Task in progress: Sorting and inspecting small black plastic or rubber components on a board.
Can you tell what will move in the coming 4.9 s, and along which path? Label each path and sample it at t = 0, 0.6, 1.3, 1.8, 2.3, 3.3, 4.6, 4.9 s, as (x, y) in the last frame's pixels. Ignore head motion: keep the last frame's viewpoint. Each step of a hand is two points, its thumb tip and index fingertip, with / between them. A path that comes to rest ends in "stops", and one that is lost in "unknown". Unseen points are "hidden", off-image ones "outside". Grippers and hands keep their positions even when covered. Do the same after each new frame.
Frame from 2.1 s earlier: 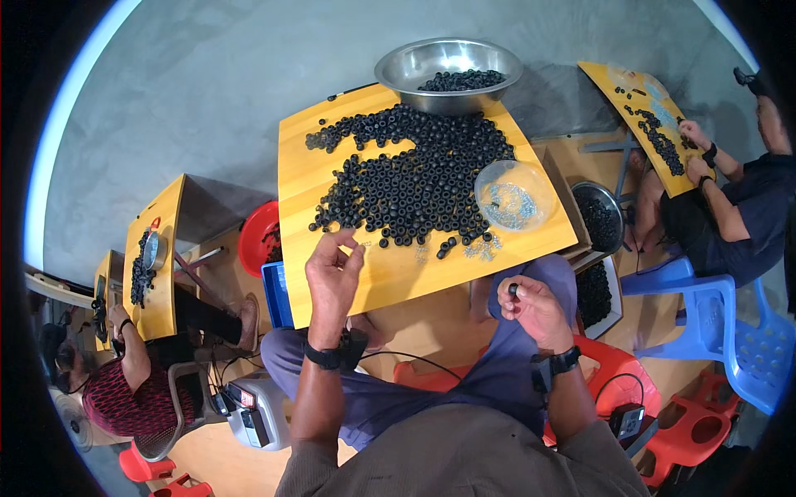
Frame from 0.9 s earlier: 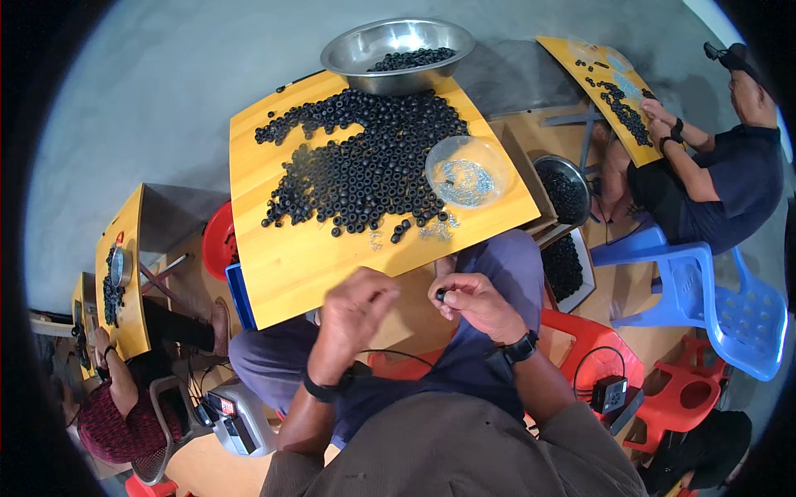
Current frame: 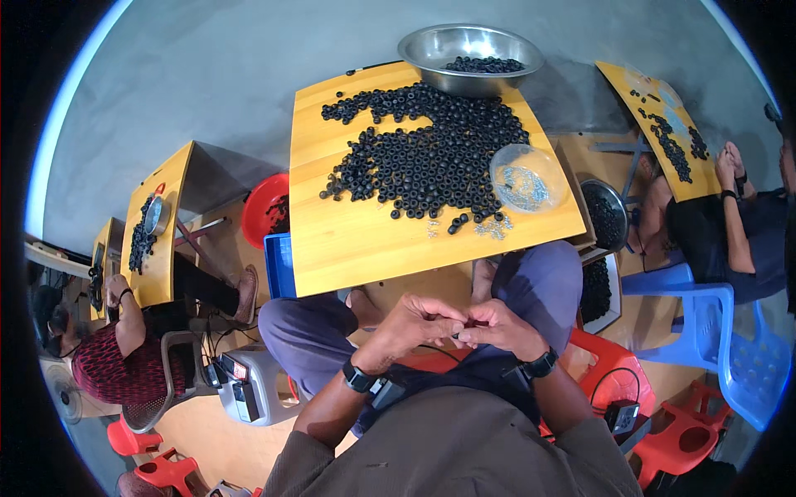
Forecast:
black plastic ring: (456, 334) (446, 323) (476, 304) (496, 290) (505, 286) (436, 304) (442, 320) (444, 323)
small black plastic cap: hidden hidden hidden hidden (334, 203) (421, 299) (433, 320) (436, 323)
left hand: (455, 329)/(462, 325) (448, 336)/(451, 311) (450, 327)/(456, 303) (353, 234)/(351, 226) (334, 209)/(336, 203) (417, 302)/(424, 294) (433, 331)/(430, 319) (437, 334)/(441, 320)
right hand: (457, 339)/(451, 338) (451, 325)/(441, 324) (460, 313)/(449, 314) (506, 293)/(488, 296) (515, 289)/(497, 291) (440, 312)/(427, 306) (450, 323)/(432, 320) (446, 322)/(432, 321)

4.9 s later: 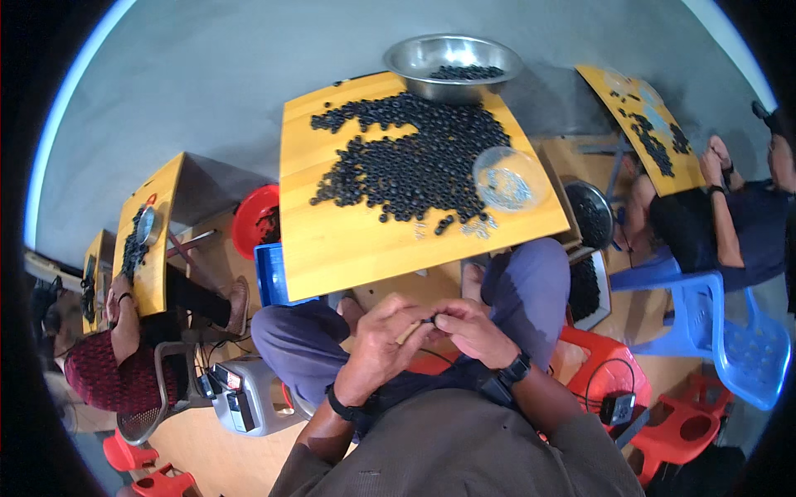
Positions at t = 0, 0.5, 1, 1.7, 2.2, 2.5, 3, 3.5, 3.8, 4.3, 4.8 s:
black plastic ring: (434, 319) (432, 317) (429, 314) (430, 313) (432, 312) (431, 313) (439, 312) (474, 292) (495, 279) hidden hidden
left hand: (428, 330)/(430, 315) (423, 326)/(426, 311) (420, 323)/(428, 310) (451, 304)/(445, 304) (448, 300)/(444, 307) (450, 298)/(446, 306) (452, 299)/(452, 300) (450, 287)/(453, 289) (454, 303)/(452, 295) (386, 308)/(386, 312) (305, 224)/(300, 221)
right hand: (436, 319)/(422, 319) (436, 316)/(419, 314) (433, 316)/(419, 317) (441, 318)/(427, 320) (438, 320)/(429, 321) (439, 326)/(429, 327) (446, 325)/(432, 316) (452, 303)/(436, 298) (494, 287)/(478, 279) (578, 204)/(570, 203) (584, 222)/(577, 217)

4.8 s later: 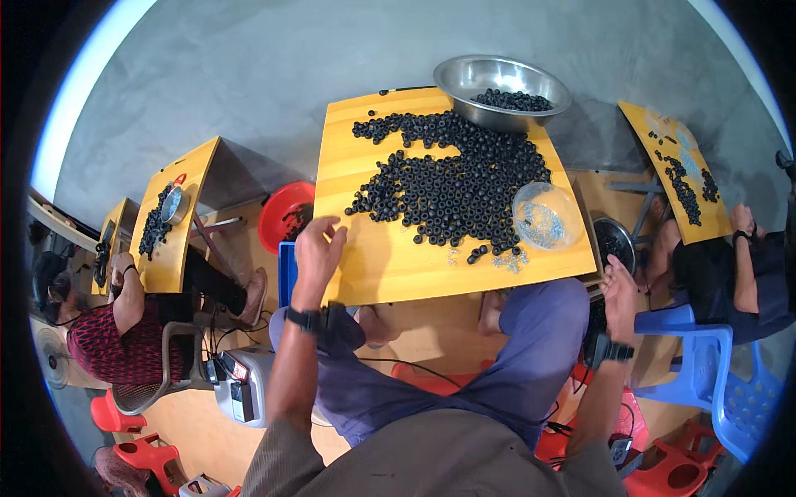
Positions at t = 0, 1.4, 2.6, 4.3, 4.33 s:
black plastic ring: hidden (443, 326) (504, 308) (497, 317) (498, 317)
left hand: (339, 232)/(335, 228) (443, 339)/(446, 324) (461, 297)/(462, 293) (499, 326)/(505, 312) (488, 319)/(493, 308)
right hand: (612, 267)/(606, 260) (447, 329)/(437, 331) (509, 313)/(499, 311) (503, 320)/(484, 317) (505, 319)/(487, 317)

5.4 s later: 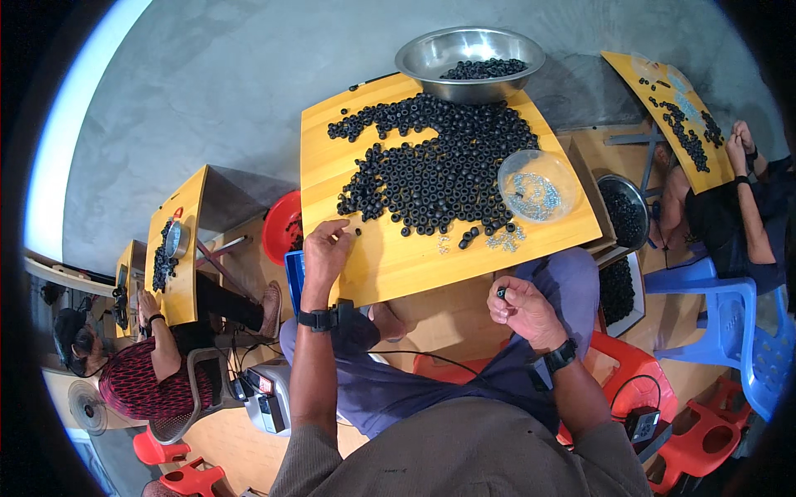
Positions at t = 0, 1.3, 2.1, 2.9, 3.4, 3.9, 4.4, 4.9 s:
black plastic ring: (501, 292) (468, 308) (468, 310) (458, 317) (458, 321) (459, 323) (459, 325) hidden
small black plastic cap: (358, 231) (446, 306) (448, 308) (434, 319) (443, 321) (450, 323) (452, 324) hidden
left hand: (347, 239)/(347, 228) (442, 319)/(448, 306) (447, 322)/(449, 308) (428, 328)/(437, 315) (441, 333)/(444, 319) (448, 334)/(452, 318) (450, 334)/(453, 320) (450, 328)/(458, 316)
right hand: (509, 293)/(495, 296) (478, 311)/(461, 306) (477, 314)/(459, 310) (466, 322)/(450, 315) stops

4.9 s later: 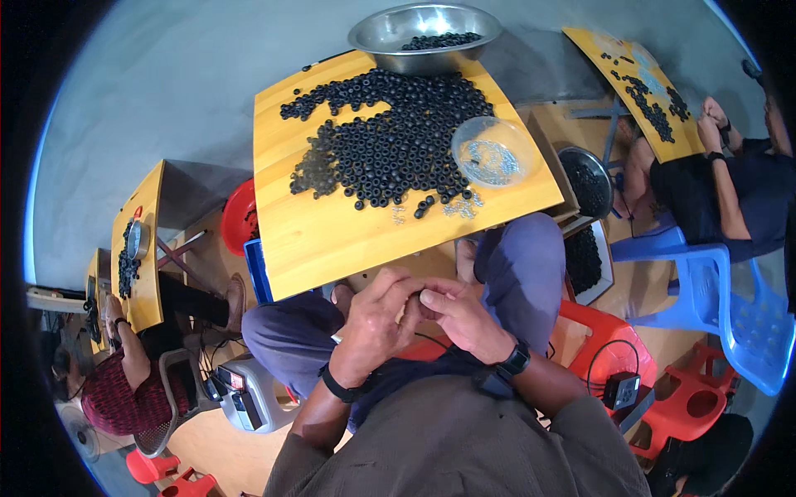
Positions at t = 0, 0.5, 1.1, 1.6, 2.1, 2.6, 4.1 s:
left hand: (411, 300)/(418, 286) (420, 306)/(422, 283) (430, 285)/(427, 294) (438, 289)/(436, 296) (447, 287)/(442, 295) (447, 295)/(448, 298) (306, 200)/(299, 187)
right hand: (423, 294)/(407, 292) (425, 295)/(410, 291) (424, 304)/(412, 303) (423, 312)/(415, 310) (435, 306)/(428, 307) (430, 314)/(420, 310) (549, 237)/(539, 233)

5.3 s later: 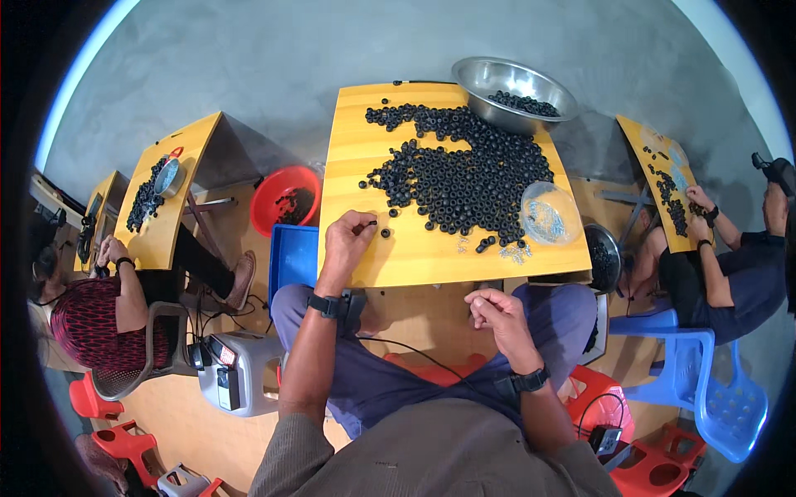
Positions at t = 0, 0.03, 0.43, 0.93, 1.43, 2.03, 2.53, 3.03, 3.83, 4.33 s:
black plastic ring: (386, 232) (386, 232) (386, 232) (383, 234) (445, 298) (457, 312) (504, 312) (575, 310) (567, 311) (566, 312)
left hand: (370, 230)/(370, 222) (371, 231)/(370, 222) (370, 231)/(370, 223) (381, 242)/(382, 230) (444, 309)/(454, 293) (455, 321)/(461, 306) (456, 300)/(457, 290) (348, 195)/(346, 192) (367, 225)/(363, 215) (379, 228)/(377, 228)
right hand: (475, 303)/(466, 303) (476, 304)/(466, 304) (484, 302)/(474, 302) (478, 305)/(469, 306) (450, 300)/(441, 298) (464, 313)/(450, 317) (509, 314)/(496, 318) (579, 314)/(567, 318) (573, 314)/(562, 319) (574, 314)/(560, 320)

